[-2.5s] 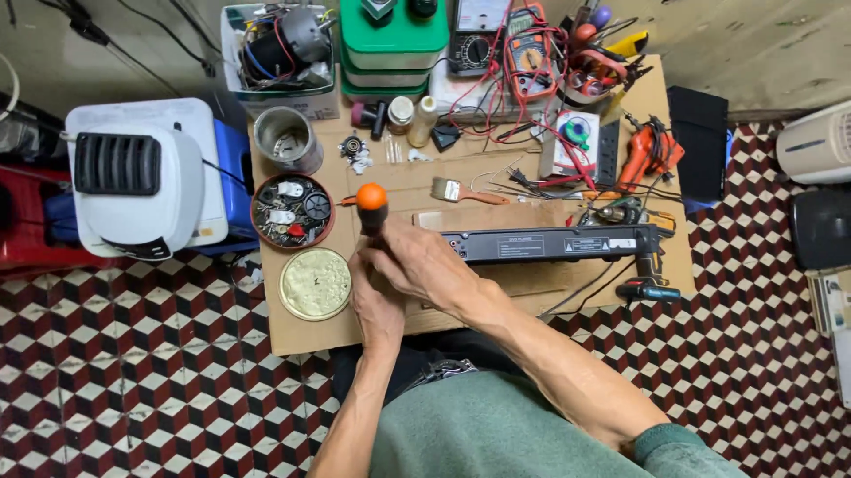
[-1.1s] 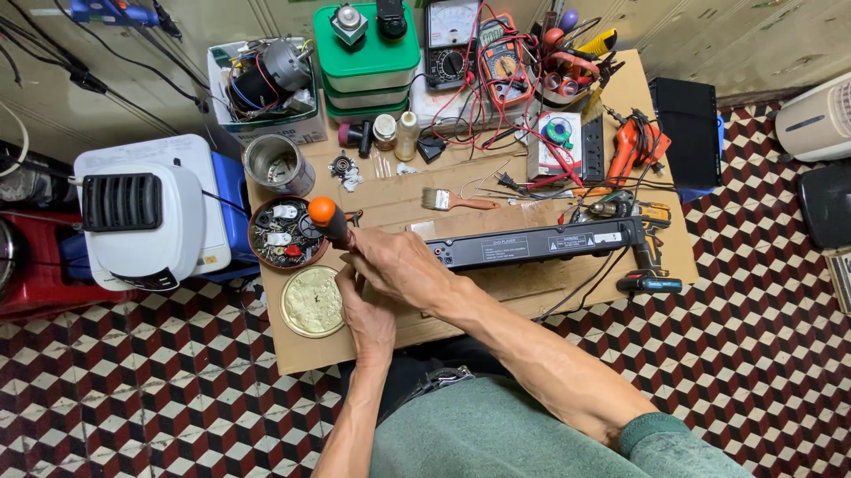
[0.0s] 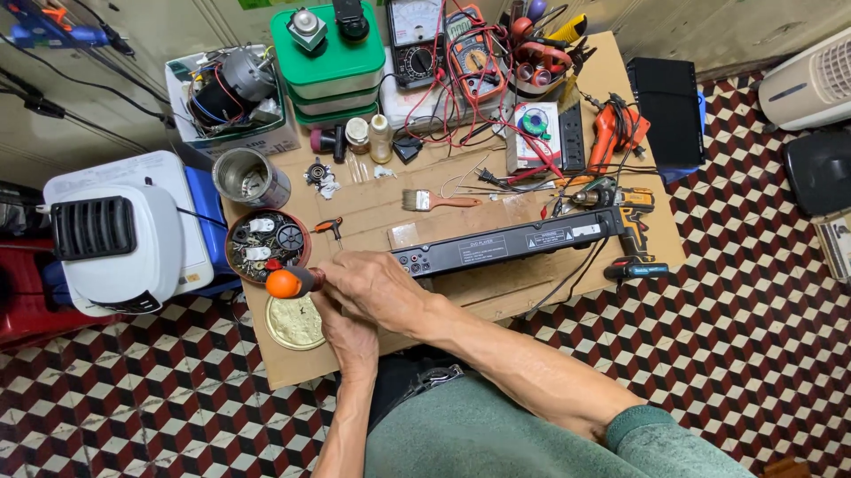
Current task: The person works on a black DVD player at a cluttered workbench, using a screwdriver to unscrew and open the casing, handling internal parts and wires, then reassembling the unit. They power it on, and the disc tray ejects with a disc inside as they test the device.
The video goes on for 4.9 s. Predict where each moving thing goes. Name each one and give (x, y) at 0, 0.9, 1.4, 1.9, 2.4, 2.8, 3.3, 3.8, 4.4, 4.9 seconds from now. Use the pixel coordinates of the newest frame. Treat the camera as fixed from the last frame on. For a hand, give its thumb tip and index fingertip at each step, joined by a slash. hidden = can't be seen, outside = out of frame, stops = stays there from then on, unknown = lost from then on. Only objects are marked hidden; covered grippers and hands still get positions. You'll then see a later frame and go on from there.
black DVD player: (485, 248) (501, 229) (501, 229) (501, 229) (445, 223) (442, 240) (365, 259) (499, 194) (479, 170) (432, 156)
screwdriver with orange and blue handle: (306, 280) (479, 226) (468, 221) (452, 216) (453, 218) (581, 147) (517, 162) (594, 184) outside (794, 125)
small black screw: (260, 313) (260, 313) (221, 286) hidden hidden hidden hidden hidden hidden hidden
left hand: (368, 290)/(328, 275) (300, 302)/(296, 292) (304, 282)/(288, 279) (287, 270)/(285, 274) (316, 254)/(328, 255) (309, 251)/(318, 251) (114, 252)/(119, 247) (294, 156)/(281, 146) (291, 162)/(271, 144) (83, 160)/(85, 138)
right hand: (328, 288)/(328, 279) (440, 199)/(438, 186) (435, 193)/(434, 178) (417, 183)/(416, 170) (431, 168)/(430, 145) (590, 172)/(594, 181) (544, 198)/(528, 203) (620, 141)/(594, 148) outside outside

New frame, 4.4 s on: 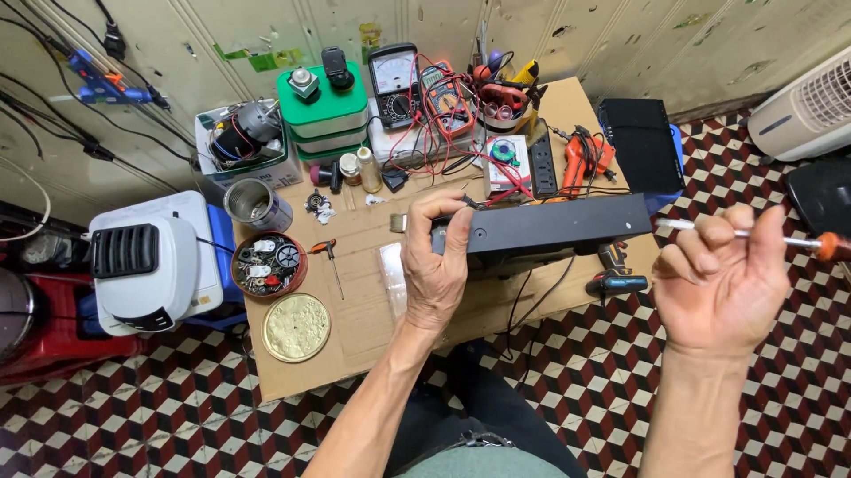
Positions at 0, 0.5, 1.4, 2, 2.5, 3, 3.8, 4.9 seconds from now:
black DVD player: (539, 232) (500, 234) (517, 229) (510, 227) (508, 228) (502, 242) (513, 248) (519, 245)
screwdriver with orange and blue handle: (818, 244) (671, 174) (661, 153) (665, 158) (664, 159) (653, 174) (645, 156) (610, 168)
left hand: (467, 212)/(455, 207) (390, 213)/(386, 207) (458, 234)/(457, 221) (463, 228)/(465, 221) (464, 229)/(463, 223) (466, 248)/(464, 235) (466, 247)/(460, 233) (469, 259)/(463, 237)
right hand: (791, 214)/(751, 233) (559, 140)/(532, 140) (536, 148)/(530, 137) (543, 150)/(536, 136) (539, 150)/(533, 139) (528, 171)/(518, 158) (527, 192)/(518, 187) (503, 218)/(503, 206)

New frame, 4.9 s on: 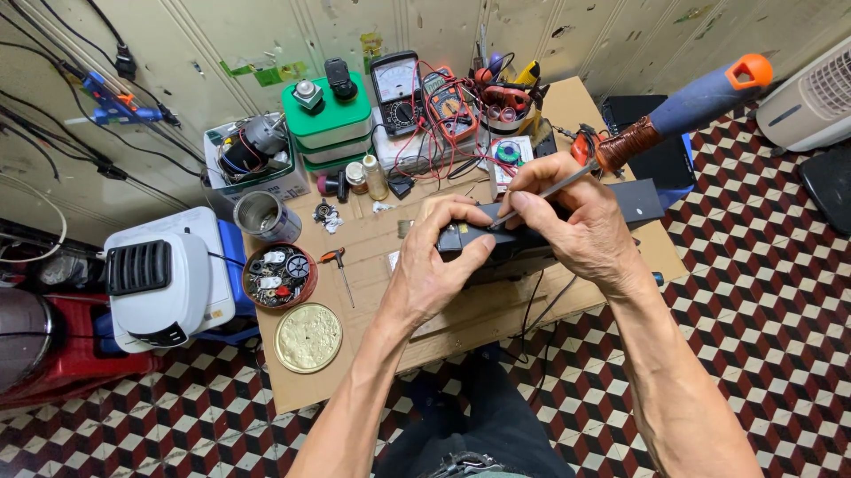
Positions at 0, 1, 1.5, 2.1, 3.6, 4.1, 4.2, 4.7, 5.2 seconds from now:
black DVD player: (532, 236) (520, 246) (520, 248) (517, 250) (516, 241) (525, 241) (522, 242) (518, 262) (400, 301)
screwdriver with orange and blue handle: (628, 143) (557, 133) (545, 132) (546, 142) (540, 139) (636, 146) (665, 159) (776, 156) (588, 230)
left hand: (486, 243)/(479, 222) (488, 247)/(479, 223) (486, 245)/(476, 219) (484, 245)/(474, 220) (486, 248)/(457, 199) (440, 291)/(441, 242) (428, 301)/(441, 255) (432, 327)/(410, 289) (387, 316)/(404, 272)
right hand: (520, 200)/(519, 188) (486, 196)/(498, 196) (494, 196)/(501, 187) (484, 196)/(491, 197) (482, 202)/(491, 201) (531, 194)/(527, 197) (554, 181)/(545, 184) (714, 159)/(680, 172) (549, 243)/(531, 250)

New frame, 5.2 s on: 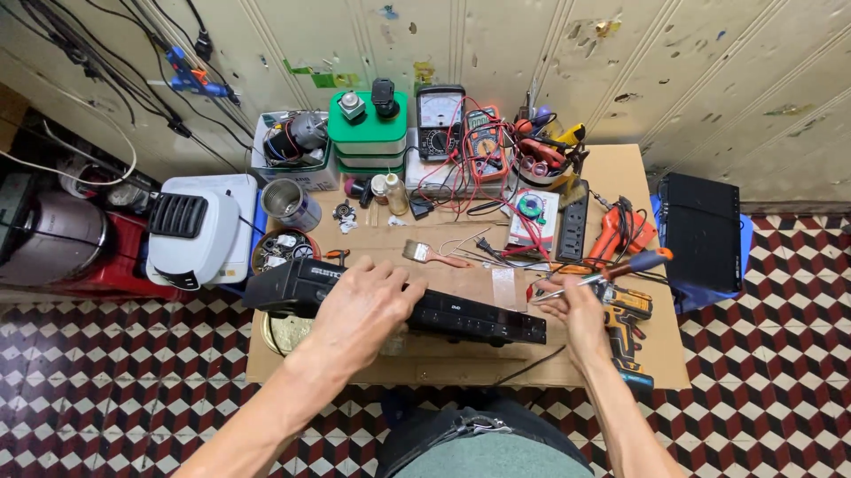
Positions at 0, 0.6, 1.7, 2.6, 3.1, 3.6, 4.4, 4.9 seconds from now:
black DVD player: (406, 305) (402, 287) (461, 316) hidden hidden (481, 281) (461, 223) (464, 223)
screwdriver with orange and blue handle: (614, 272) (627, 276) (637, 271) hidden hidden (561, 185) (683, 125) (673, 124)
small black screw: (275, 347) (275, 347) (275, 347) (275, 347) (184, 249) hidden hidden hidden
left hand: (391, 317)/(415, 278) (545, 302)/(547, 296) (432, 353)/(399, 303) (285, 313)/(284, 308) (292, 317)/(283, 316) (253, 259)/(250, 259) (532, 194)/(531, 184) (532, 197)/(536, 180)
right hand: (571, 278)/(552, 280) (568, 268)/(543, 275) (582, 262)/(561, 267) unknown

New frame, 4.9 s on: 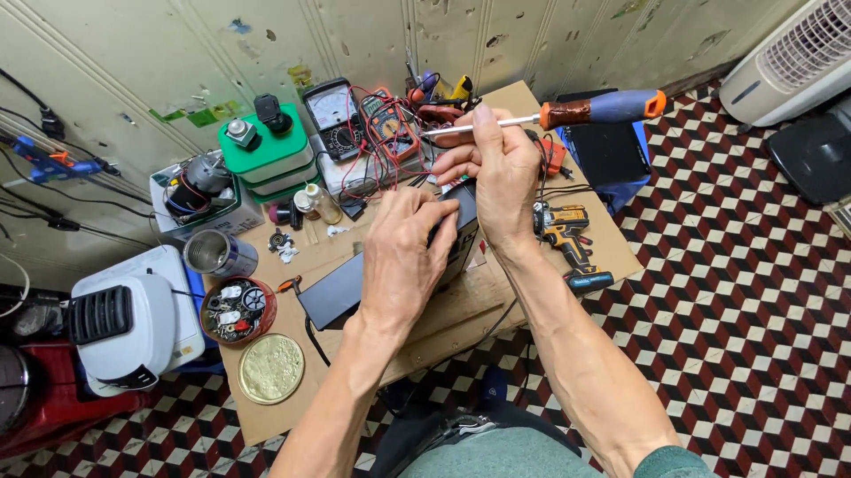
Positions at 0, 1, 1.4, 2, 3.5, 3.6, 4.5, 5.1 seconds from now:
screwdriver with orange and blue handle: (562, 114) (557, 124) (567, 136) (508, 159) (426, 161) (412, 165) (430, 157) (415, 154)
right hand: (489, 112)/(460, 126) (482, 117)/(457, 128) (504, 131)/(483, 135) (491, 185)/(485, 197) (447, 192)/(454, 178) (451, 191)/(453, 182) (455, 191)/(474, 194) (454, 196)/(463, 184)

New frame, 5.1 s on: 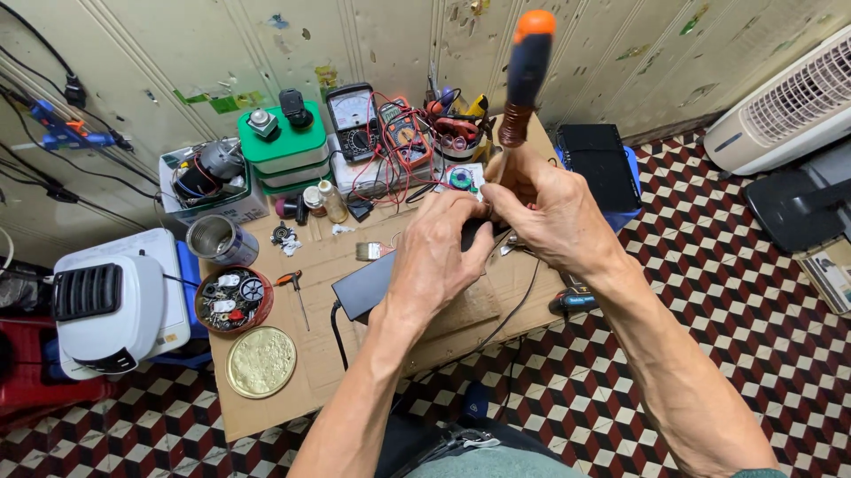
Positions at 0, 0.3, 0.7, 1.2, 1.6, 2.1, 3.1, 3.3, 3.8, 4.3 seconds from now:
black DVD player: (423, 262) (420, 262) (420, 261) (427, 258) (354, 296) (317, 340) (418, 354) (426, 366) (421, 345) (436, 319)
screwdriver with orange and blue handle: (515, 122) (535, 152) (544, 157) (661, 153) (510, 295) (431, 260) stops
black power cord with plug: (521, 303) (521, 303) (521, 303) (521, 303) (521, 303) (521, 303) (521, 303) (521, 303) (521, 303) (571, 270)
left hand: (484, 228)/(478, 211) (482, 227)/(475, 213) (490, 245)/(471, 211) (488, 255)/(469, 192) (366, 305)/(331, 268) (175, 364)/(218, 352) (322, 403)/(320, 382) (326, 413)/(325, 393) (317, 378)/(303, 376) (465, 325)/(438, 285)
right hand: (487, 190)/(495, 180) (487, 205)/(487, 199) (485, 203)/(493, 198) (550, 190)/(544, 190) (510, 327)/(511, 334) (449, 272)/(455, 265) (514, 322)/(511, 317) (519, 320)/(517, 313) (511, 269)/(509, 281) (575, 245)/(568, 257)

